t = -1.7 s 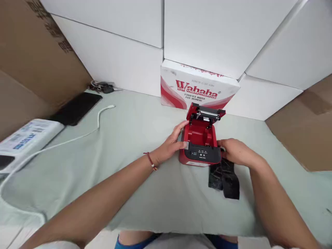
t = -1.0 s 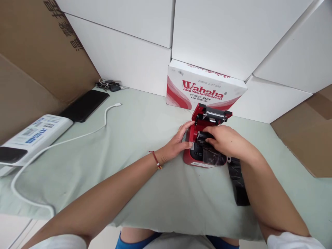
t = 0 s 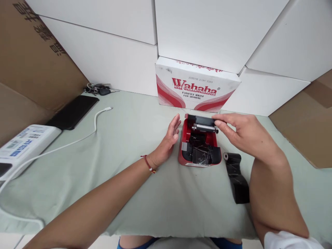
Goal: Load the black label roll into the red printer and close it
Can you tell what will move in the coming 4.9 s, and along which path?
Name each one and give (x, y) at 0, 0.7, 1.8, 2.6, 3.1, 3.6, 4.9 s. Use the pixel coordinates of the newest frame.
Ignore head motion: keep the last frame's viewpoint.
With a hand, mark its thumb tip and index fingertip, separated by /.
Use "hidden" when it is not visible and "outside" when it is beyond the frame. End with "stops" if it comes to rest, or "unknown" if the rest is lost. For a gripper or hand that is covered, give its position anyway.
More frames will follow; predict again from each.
black label roll, shorter crinkled tail: (199, 143) hidden (198, 141) (240, 163) (211, 175) stops
black label roll, longer tail: (233, 163) (233, 163) (233, 163) (233, 163) (233, 158) (222, 146) (206, 154)
left hand: (177, 135)/(179, 115) (185, 148)/(190, 132) (187, 148)/(183, 117) (186, 146)/(186, 120) stops
right hand: (217, 122)/(209, 122) (219, 141)/(210, 145) (205, 137)/(195, 139) (248, 160)/(238, 155) (240, 159)/(230, 152) (233, 154)/(228, 148) (218, 104)/(217, 96)

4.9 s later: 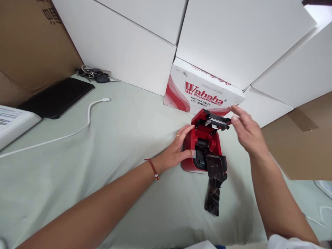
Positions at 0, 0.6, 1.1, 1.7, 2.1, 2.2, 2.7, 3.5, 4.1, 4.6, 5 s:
black label roll, shorter crinkled tail: (215, 185) (215, 185) (215, 185) (215, 185) (215, 185) (215, 185) (215, 185) (219, 181) (208, 145) (205, 150) (206, 148)
black label roll, longer tail: (204, 146) (204, 146) (204, 146) (212, 166) (206, 146) (205, 146) (208, 144) (237, 180) stops
left hand: (194, 152)/(195, 125) (196, 154)/(207, 145) (196, 155)/(204, 140) (193, 156)/(194, 123) (193, 154)/(195, 128) stops
right hand: (232, 117)/(229, 108) (230, 157)/(216, 147) (227, 166)/(217, 152) (230, 181)/(217, 172) (219, 147)/(213, 151) (212, 142)/(206, 143) (212, 147)/(206, 142) (222, 178)/(213, 172) (210, 145)/(204, 141) (208, 150)/(199, 148) (216, 183)/(209, 174)

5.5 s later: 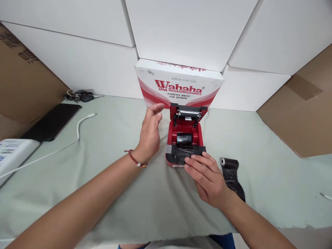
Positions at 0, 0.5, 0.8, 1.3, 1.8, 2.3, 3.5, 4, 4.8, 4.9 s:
black label roll, shorter crinkled tail: (185, 141) (186, 151) (185, 154) (185, 156) (184, 141) (187, 140) (189, 182) stops
black label roll, longer tail: (230, 167) (230, 167) (230, 167) (230, 167) (230, 167) (230, 167) (230, 170) (189, 138) (183, 143) (183, 143)
left hand: (162, 113)/(165, 107) (163, 129)/(178, 134) (163, 142)/(177, 145) (171, 148)/(169, 123) (172, 149)/(169, 120) (172, 149)/(173, 123) (172, 149)/(173, 123) (172, 149)/(173, 123) (172, 149)/(170, 121) (172, 149)/(167, 120)
right hand: (197, 174)/(184, 168) (198, 175)/(184, 168) (199, 175)/(184, 170) (198, 174)/(185, 169) (201, 172)/(189, 167) (189, 138)/(183, 135) (231, 172)/(224, 167) (190, 138)/(183, 135) (188, 113)/(185, 99) (190, 116)/(189, 100)

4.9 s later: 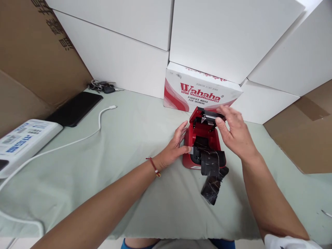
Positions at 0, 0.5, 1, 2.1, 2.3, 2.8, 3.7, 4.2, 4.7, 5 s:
black label roll, shorter crinkled tail: (214, 183) (214, 183) (214, 183) (214, 183) (214, 183) (214, 183) (247, 165) (205, 141) (204, 145) (204, 145)
black label roll, longer tail: (202, 145) (202, 145) (202, 145) (205, 142) (202, 143) (247, 159) (240, 179) stops
left hand: (192, 149)/(188, 121) (188, 140)/(198, 133) (193, 149)/(198, 138) (191, 149)/(193, 127) (191, 149)/(193, 127) (191, 149)/(193, 127) (191, 148)/(194, 127) (192, 149)/(193, 125) (192, 149)/(191, 123) (192, 149)/(188, 121)
right hand: (218, 120)/(216, 106) (222, 153)/(216, 141) (222, 154)/(215, 143) (207, 140)/(201, 136) (205, 143)/(200, 141) (248, 164)/(242, 156) (248, 168)/(235, 156) (208, 143)/(197, 140) (219, 124)/(210, 121) (220, 125)/(214, 113)

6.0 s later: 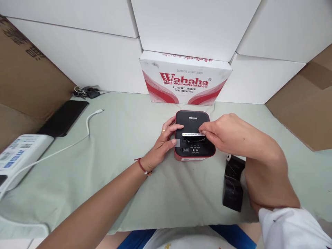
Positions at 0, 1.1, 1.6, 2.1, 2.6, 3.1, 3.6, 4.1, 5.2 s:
black label roll, shorter crinkled tail: hidden (191, 135) (192, 135) (227, 157) (206, 195) stops
black label roll, longer tail: (236, 165) (236, 165) (236, 165) (236, 165) (235, 162) (200, 132) (193, 136) (189, 138) (194, 150)
left hand: (176, 141)/(182, 128) (178, 141)/(177, 118) stops
right hand: (208, 131)/(211, 142) (195, 125)/(192, 127) (197, 134)/(191, 133) (231, 154)/(226, 147) (238, 165)/(229, 160) (203, 133)/(193, 128) (191, 133)/(187, 133) (200, 175)/(190, 167) (207, 173)/(196, 168)

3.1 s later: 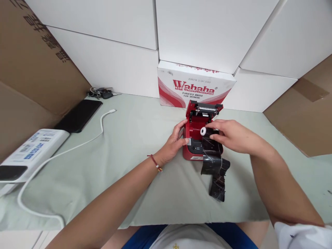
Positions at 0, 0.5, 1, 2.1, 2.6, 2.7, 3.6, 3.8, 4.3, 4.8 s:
black label roll, longer tail: (209, 133) (200, 137) (200, 137) (205, 148) (202, 151) (203, 150) (201, 135) (200, 134) (206, 147) (218, 174)
right hand: (212, 134)/(201, 129) (199, 134)/(194, 134) (209, 172)/(202, 162) (216, 170)/(205, 165) (216, 170)/(205, 165) (216, 170)/(205, 166) (214, 138)/(205, 128) (203, 133)/(196, 130) unknown

